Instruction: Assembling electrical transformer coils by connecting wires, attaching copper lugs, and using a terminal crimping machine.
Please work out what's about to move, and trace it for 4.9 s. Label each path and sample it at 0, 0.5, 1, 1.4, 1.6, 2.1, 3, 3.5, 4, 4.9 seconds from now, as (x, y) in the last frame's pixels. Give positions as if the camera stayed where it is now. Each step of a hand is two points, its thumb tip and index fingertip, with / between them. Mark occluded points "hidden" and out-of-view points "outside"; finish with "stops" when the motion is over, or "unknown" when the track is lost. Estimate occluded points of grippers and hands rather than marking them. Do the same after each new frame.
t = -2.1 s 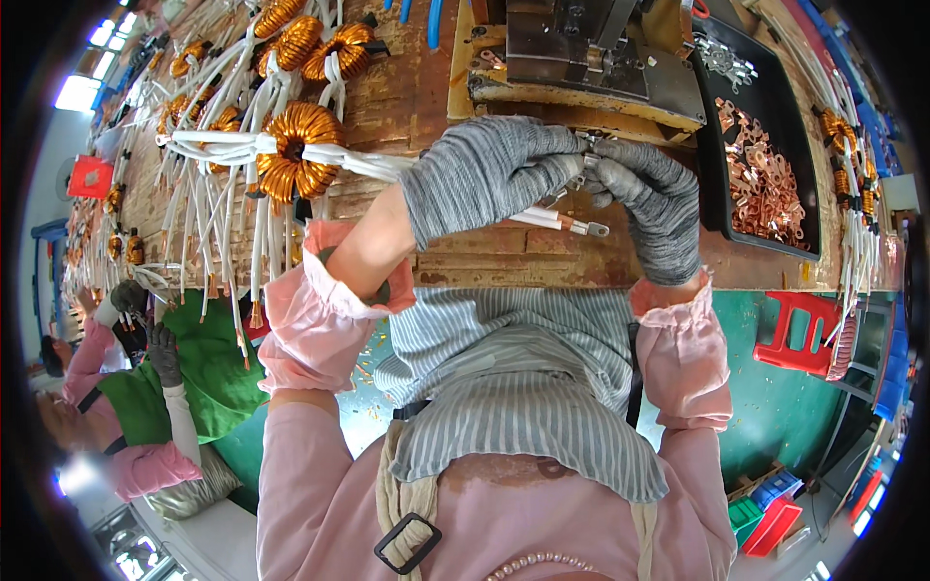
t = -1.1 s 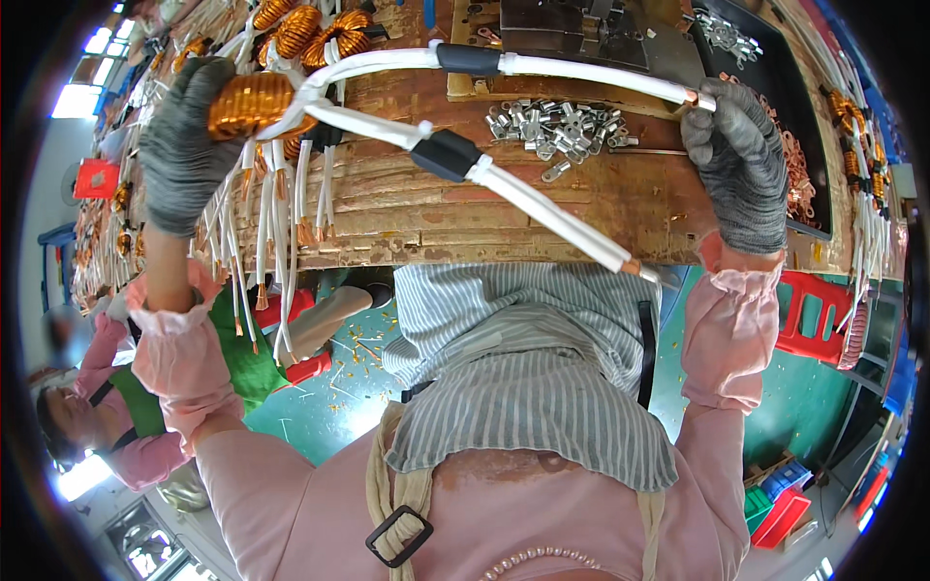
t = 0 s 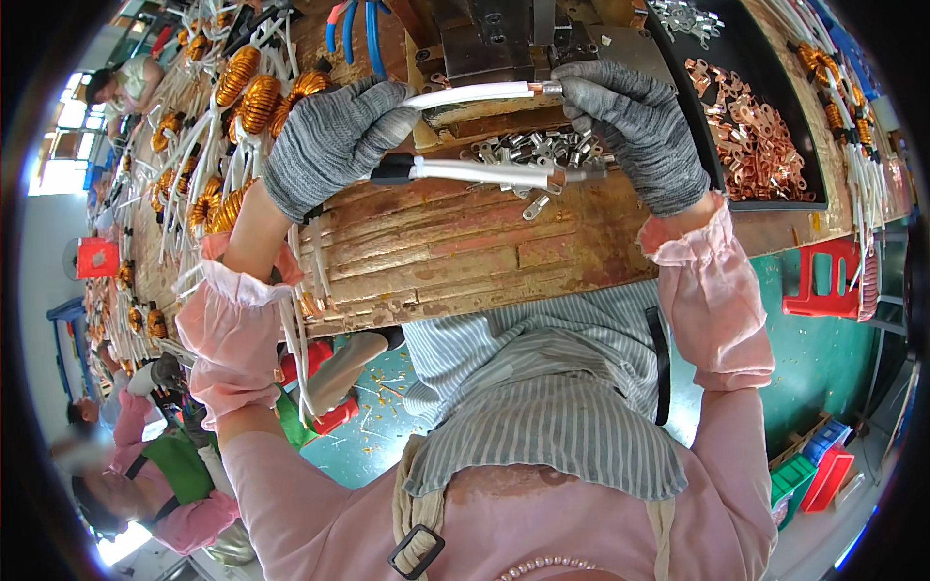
copper toroidal coil with white leads: (230, 206) (230, 186) (303, 188) (308, 177) (309, 173) (306, 176) (292, 182) (231, 191) (230, 247) (284, 493)
silver ring lug: (552, 89) (565, 64) (557, 57) (549, 47) (545, 38) (541, 39) (519, 51) (584, 173) hidden hidden
left hand: (403, 131)/(400, 101) (412, 114)/(403, 99) (407, 98)/(393, 99) (402, 89)/(385, 94) (402, 84)/(386, 84) (393, 84)/(392, 74) (399, 89)/(387, 90) (431, 180)/(414, 156) (436, 268)/(455, 234) (362, 417)/(368, 410)
right hand: (580, 92)/(561, 76) (591, 58)/(576, 48) (575, 46)/(582, 44) (571, 35)/(576, 37) (569, 30)/(575, 33) (565, 29)/(570, 32) (706, 59)/(704, 67) (701, 111)/(664, 98) (312, 220)/(328, 239) (432, 451)/(417, 362)

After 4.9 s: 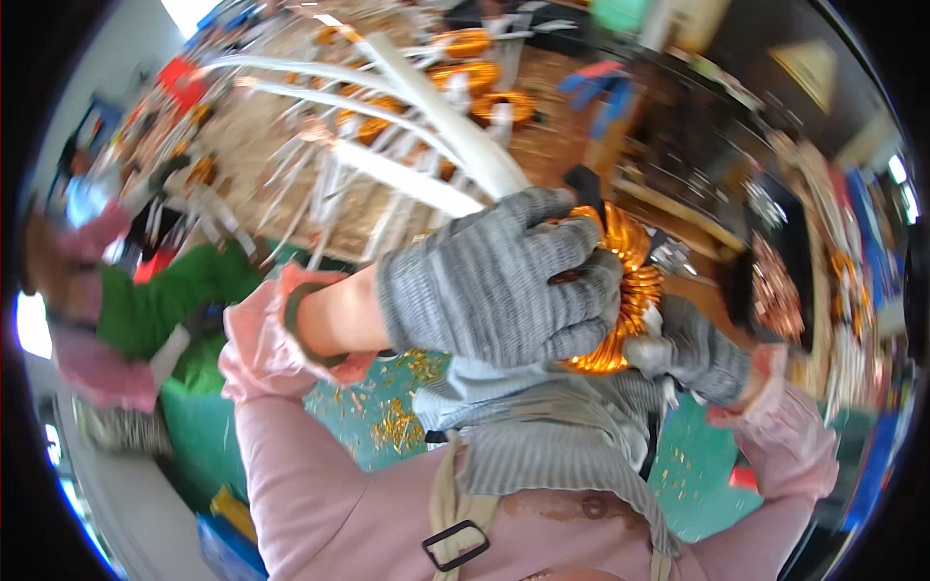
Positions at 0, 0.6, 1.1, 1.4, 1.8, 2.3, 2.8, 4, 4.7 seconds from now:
copper toroidal coil with white leads: (618, 283) (816, 467) (887, 351) (874, 311) (875, 309) (875, 309) (875, 309) hidden hidden
copper toroidal coil with white leads: hidden hidden hidden hidden hidden hidden hidden (467, 42) (318, 36)
left hand: (567, 315)/(598, 300) (630, 357)/(657, 348) (595, 310)/(601, 275) (595, 308)/(597, 276) (594, 308)/(596, 275) (590, 307)/(590, 274) (599, 301)/(595, 273) (472, 58)/(461, 29) (312, 53)/(316, 4)
right hand: (628, 349)/(601, 304) (778, 495)/(758, 458) (866, 370)/(861, 368) (857, 338)/(854, 342) (853, 368)/(856, 380) (876, 331)/(882, 337) (863, 321)/(871, 327) (629, 314)/(633, 304) (598, 255)/(600, 218)

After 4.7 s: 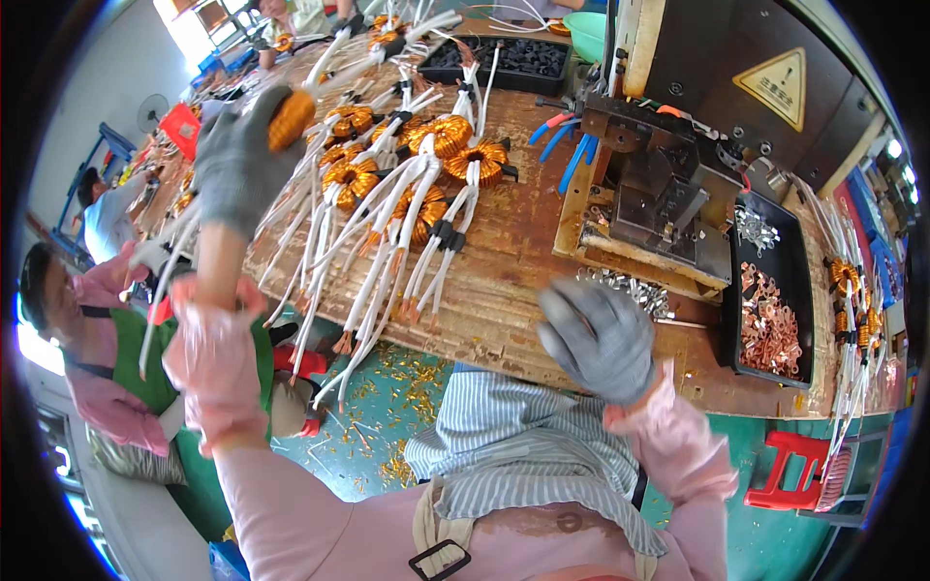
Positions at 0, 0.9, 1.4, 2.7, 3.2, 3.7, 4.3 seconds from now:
copper toroidal coil with white leads: (289, 119) (434, 242) (442, 219) (453, 212) (460, 211) (466, 215) (473, 214)
left hand: (287, 136)/(283, 89) (410, 240)/(479, 205) (542, 300)/(551, 269) (537, 267)/(557, 241) (593, 295)/(594, 276) (589, 281)/(592, 264) (600, 271)/(616, 252)
right hand: (556, 324)/(550, 293) (615, 346)/(623, 330) (568, 309)/(571, 322) (623, 301)/(601, 333) (619, 300)/(610, 302) (680, 331)/(674, 337) (621, 331)/(624, 317)

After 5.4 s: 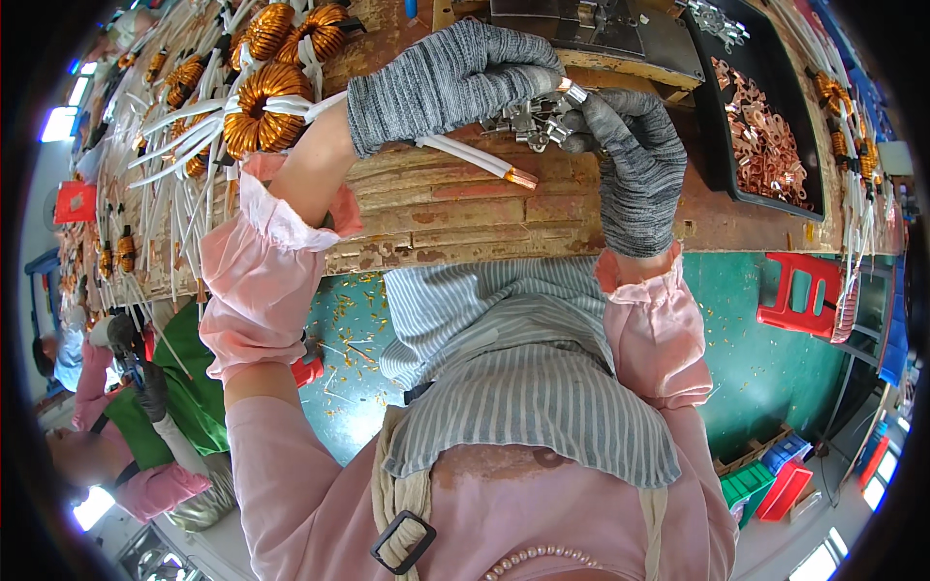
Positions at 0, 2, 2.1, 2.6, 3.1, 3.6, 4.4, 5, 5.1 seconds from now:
silver ring lug: (575, 93) (557, 117) (558, 111) (557, 117) (557, 108) stops
silver ring lug: hidden hidden hidden hidden (522, 149) (566, 165) (555, 169) (558, 161) (548, 163)
left hand: (521, 103)/(561, 78) (466, 133)/(470, 104) (469, 129)/(472, 103) (451, 146)/(463, 126) (454, 147)/(486, 133) (511, 168)/(528, 146) (513, 167)/(533, 137) (523, 171)/(541, 142) (517, 175)/(534, 145)
right hand: (595, 107)/(595, 106) (622, 150)/(625, 133) (605, 173)/(606, 148) (528, 147)/(536, 127) (533, 163)/(536, 133) (568, 174)/(573, 148) (563, 178)/(551, 170) (562, 174)/(555, 159) (552, 176)/(549, 160)

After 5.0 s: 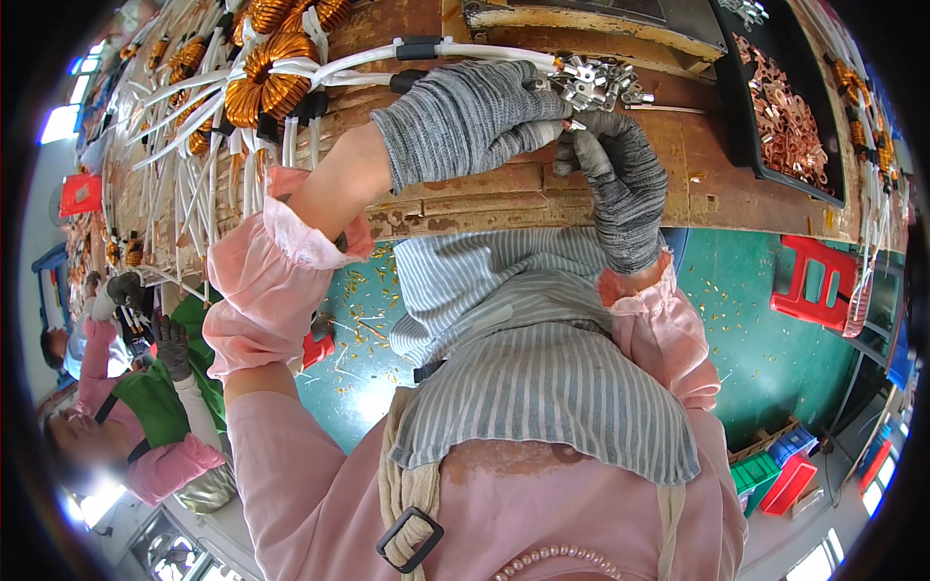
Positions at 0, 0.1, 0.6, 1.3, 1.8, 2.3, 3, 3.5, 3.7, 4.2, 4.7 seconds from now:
copper toroidal coil with white leads: (270, 78) (271, 81) (271, 70) (254, 69) (260, 47) (268, 16) (305, 54) (290, 75) (287, 81) (265, 47) (270, 97)
silver ring lug: (575, 67) (575, 67) (567, 86) (615, 26) (604, 15) outside outside outside outside (596, 24) (593, 38)
silver ring lug: (577, 126) (566, 128) (547, 133) (584, 125) (589, 111) (579, 73) (565, 58) (564, 59) (565, 61) (570, 110) (585, 80)
left hand: (539, 136)/(558, 107) (533, 140)/(551, 110) (429, 71)/(415, 47) (418, 40)/(395, 24) (421, 27)/outside outside outside outside outside (419, 22)/outside (402, 42)/(411, 11)
right hand: (582, 140)/(574, 125) (571, 141)/(567, 125) (569, 143)/(553, 130) (678, 97)/(666, 64) (627, 3)/(618, 28) outside outside outside outside (715, 91)/(689, 98) (593, 87)/(569, 92)

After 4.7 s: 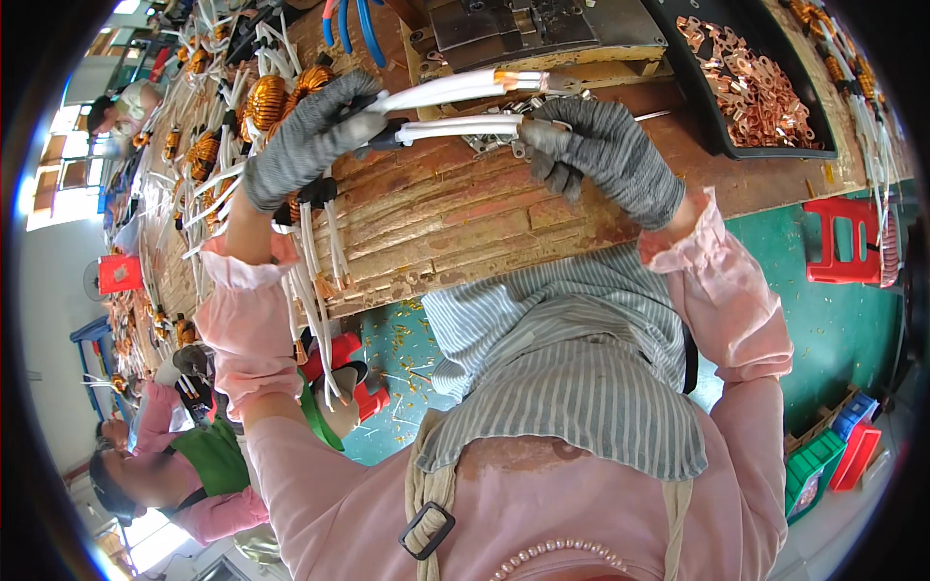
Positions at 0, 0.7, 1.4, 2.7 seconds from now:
copper toroidal coil with white leads: (283, 200) (291, 194) (296, 182) (302, 165)
silver ring lug: (535, 81) (572, 174) (556, 91) (525, 57)
silver ring lug: (532, 128) (554, 74) (541, 36) (511, 15)
left hand: (378, 132)/(381, 99) (409, 126)/(419, 111) (392, 84)/(404, 55) (384, 59)/(392, 40)
right hand: (537, 134)/(524, 141) (534, 78)/(523, 85) (561, 31)/(551, 41) outside

